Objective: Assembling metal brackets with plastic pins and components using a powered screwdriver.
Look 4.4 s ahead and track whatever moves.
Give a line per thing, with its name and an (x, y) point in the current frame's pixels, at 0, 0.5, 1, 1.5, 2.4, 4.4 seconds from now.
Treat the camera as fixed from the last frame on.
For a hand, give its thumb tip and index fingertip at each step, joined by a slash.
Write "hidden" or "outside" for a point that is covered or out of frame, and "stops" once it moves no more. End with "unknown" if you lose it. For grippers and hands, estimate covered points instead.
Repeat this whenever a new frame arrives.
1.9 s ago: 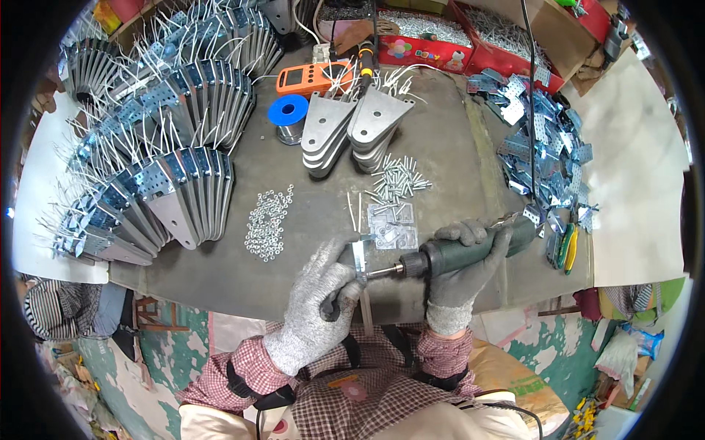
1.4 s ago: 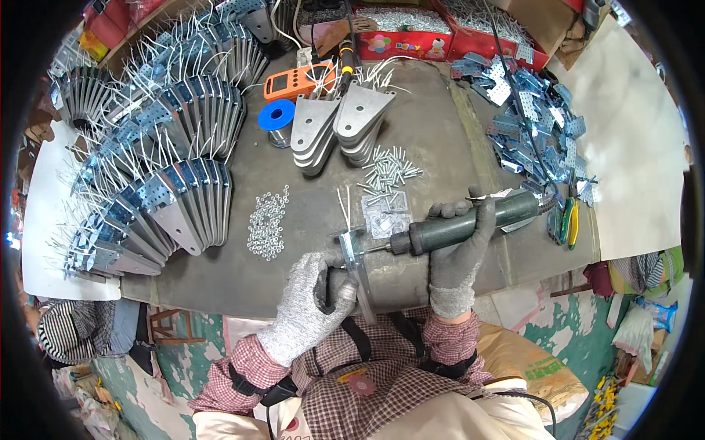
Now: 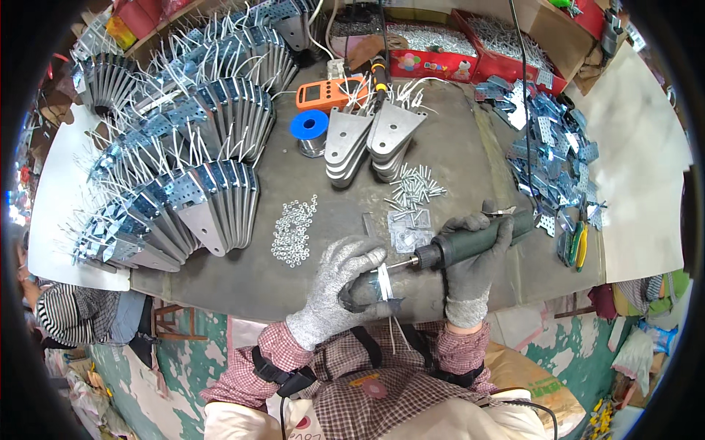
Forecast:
dark green electric screwdriver: (471, 240) (469, 242) (469, 242) (466, 241) (469, 241) (488, 244)
grey triangular bracket with white wires: (380, 269) (376, 264) (376, 264) (375, 266) (379, 266) (363, 287)
left hand: (391, 304)/(384, 252) (314, 199)/(310, 192) (346, 256)/(343, 249) (367, 279)/(358, 276) (359, 287)/(367, 264) (359, 290)/(371, 257)

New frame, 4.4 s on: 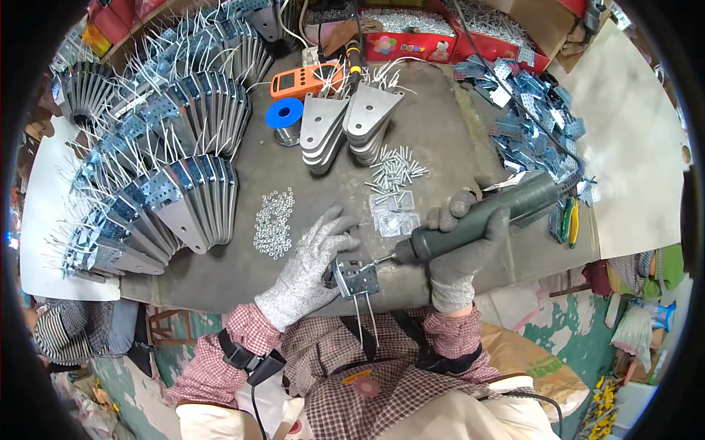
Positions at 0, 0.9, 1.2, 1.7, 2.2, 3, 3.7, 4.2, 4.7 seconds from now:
dark green electric screwdriver: (476, 222) (474, 222) (485, 217) (492, 181) (511, 180) stops
grey triangular bracket with white wires: (350, 275) (356, 285) (347, 287) (385, 271) (186, 211) hidden hidden hidden hidden
grey triangular bracket with white wires: (321, 119) (321, 119) (321, 119) (321, 119) (321, 119) (319, 121) (391, 252) (393, 245) (395, 246)
blue perforated metal plate: hidden hidden hidden hidden hidden (451, 190) (415, 254) (422, 243) (419, 246)
left hand: (346, 278)/(355, 243) (348, 285)/(357, 247) (345, 279)/(355, 254) (379, 298)/(387, 267) (217, 233)/(178, 238) (389, 120)/(361, 88) (406, 288)/(400, 215) (411, 278)/(405, 212) (413, 279)/(401, 216)
right hand: (505, 207)/(477, 176) (512, 212)/(471, 185) (496, 217)/(462, 193) (493, 196)/(498, 163) (505, 111)/(510, 101) (462, 187)/(465, 177) (426, 259)/(423, 235) (427, 170)/(421, 155) (423, 223)/(416, 202)

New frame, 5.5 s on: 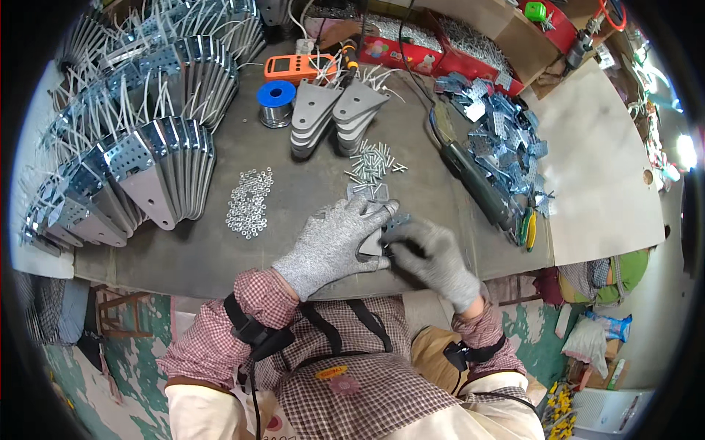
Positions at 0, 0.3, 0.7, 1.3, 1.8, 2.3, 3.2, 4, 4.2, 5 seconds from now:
dark green electric screwdriver: (478, 185) (478, 185) (478, 185) (478, 185) (478, 185) (478, 185) (478, 185) (451, 218) stops
grey triangular bracket with white wires: (371, 239) (373, 237) (461, 228) (449, 225) (459, 239) (362, 258) (342, 252) (346, 255) stops
blue perforated metal plate: hidden hidden hidden hidden (354, 213) (349, 226) (332, 221) (334, 229) stops
left hand: (386, 263)/(393, 204) (385, 261)/(391, 204) (485, 189)/(468, 208) (493, 141)/(483, 126) (359, 221)/(362, 195) (333, 226)/(327, 202) (342, 286)/(324, 235) (346, 292)/(333, 237) (350, 287)/(332, 236) (347, 295)/(338, 242)
right hand: (396, 250)/(390, 238) (391, 262)/(386, 248) (429, 257)/(461, 227) (443, 247)/(461, 217) (450, 249)/(477, 221) (377, 280)/(367, 221) (412, 244)/(409, 219) (483, 207)/(469, 190) stops

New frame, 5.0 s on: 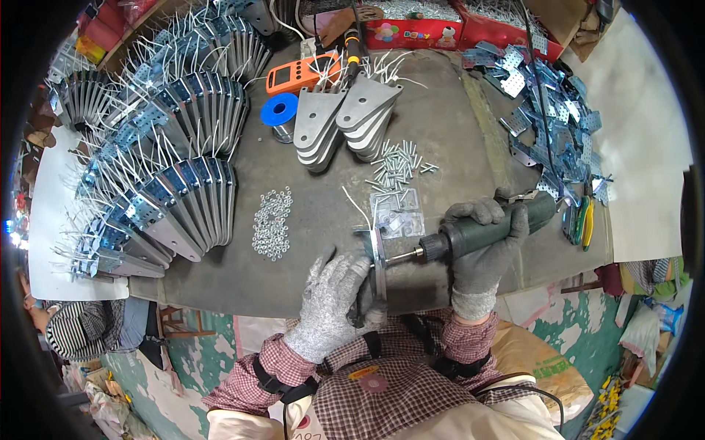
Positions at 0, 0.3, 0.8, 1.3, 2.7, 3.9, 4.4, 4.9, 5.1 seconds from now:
dark green electric screwdriver: (487, 229) (487, 229) (484, 225) (481, 224) (476, 224) (482, 220) (492, 219) (474, 216) (475, 217)
left hand: (378, 310)/(365, 258) (379, 311)/(365, 259) (313, 226)/(294, 191) (307, 222)/(303, 204) (362, 288)/(361, 268) (366, 292)/(354, 266) (371, 303)/(379, 276) (388, 295)/(366, 233) (390, 294)/(371, 238)
right hand: (523, 210)/(508, 191) (523, 208)/(509, 194) (521, 207)/(504, 181) (516, 204)/(500, 183) (510, 198)/(495, 195) (500, 198)/(485, 184) (533, 208)/(511, 175) (509, 199)/(485, 177) (511, 199)/(487, 176)

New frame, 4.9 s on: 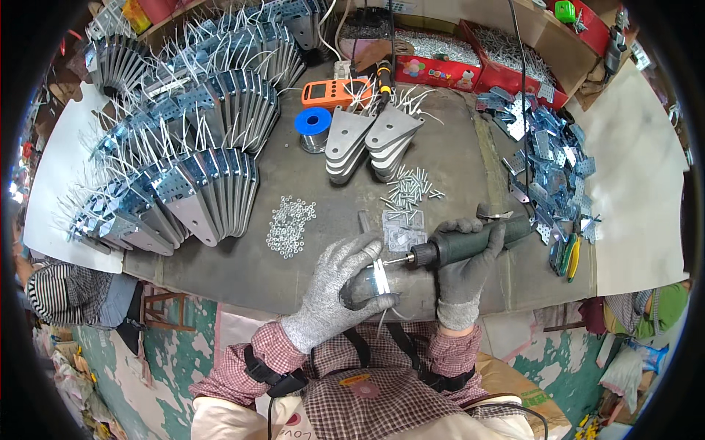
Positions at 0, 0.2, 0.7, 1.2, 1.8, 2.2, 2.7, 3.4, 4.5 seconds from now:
dark green electric screwdriver: (470, 241) (471, 242) (472, 243) (473, 243) (469, 242) (469, 243) (470, 241) (518, 212) (518, 212)
grey triangular bracket with white wires: (377, 267) (379, 267) (377, 260) (377, 260) (377, 261) (377, 266) (375, 276) (189, 211) hidden
grey triangular bracket with white wires: (391, 126) (391, 126) (391, 126) (391, 126) (391, 126) (391, 126) (391, 126) (391, 126) (405, 252)
left hand: (389, 303)/(378, 242) (390, 302)/(381, 247) (339, 230)/(324, 200) (342, 240)/(339, 230) (370, 277)/(370, 266) (368, 277)/(374, 262) (368, 281)/(383, 266) (224, 240)/(181, 227) (416, 286)/(430, 228)
right hand: (504, 227)/(485, 207) (505, 228)/(486, 206) (504, 226)/(488, 207) (503, 226)/(485, 207) (499, 225)/(485, 220) (500, 224)/(481, 225) (503, 232)/(481, 217) (541, 186)/(539, 172) (487, 252)/(486, 230)

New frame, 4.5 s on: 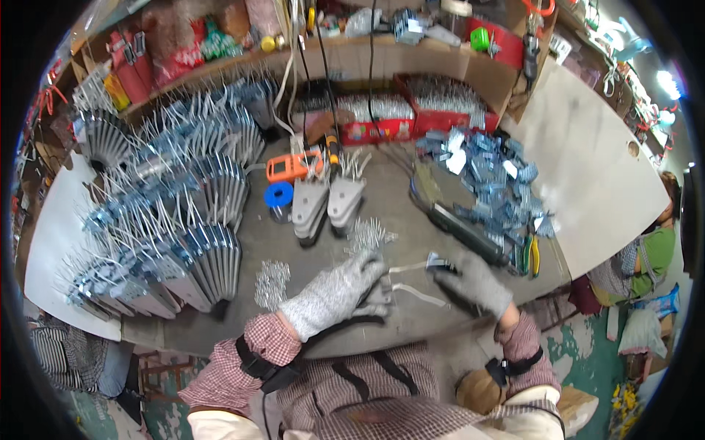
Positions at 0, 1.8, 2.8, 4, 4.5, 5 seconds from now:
grey triangular bracket with white wires: (369, 291) (367, 301) (456, 300) (365, 317) (369, 307) (358, 312)
blue perforated metal plate: (436, 262) (387, 293) hidden hidden hidden hidden
left hand: (383, 316)/(384, 267) (382, 325)/(370, 268) (458, 306)/(453, 287) (339, 306)/(338, 282) (341, 312)/(342, 288) (366, 345)/(343, 302)
right hand: (441, 274)/(436, 257) (396, 239)/(392, 222) (433, 324)/(447, 293) (372, 331)/(365, 290) (358, 336)/(364, 301) (469, 245)/(477, 217)

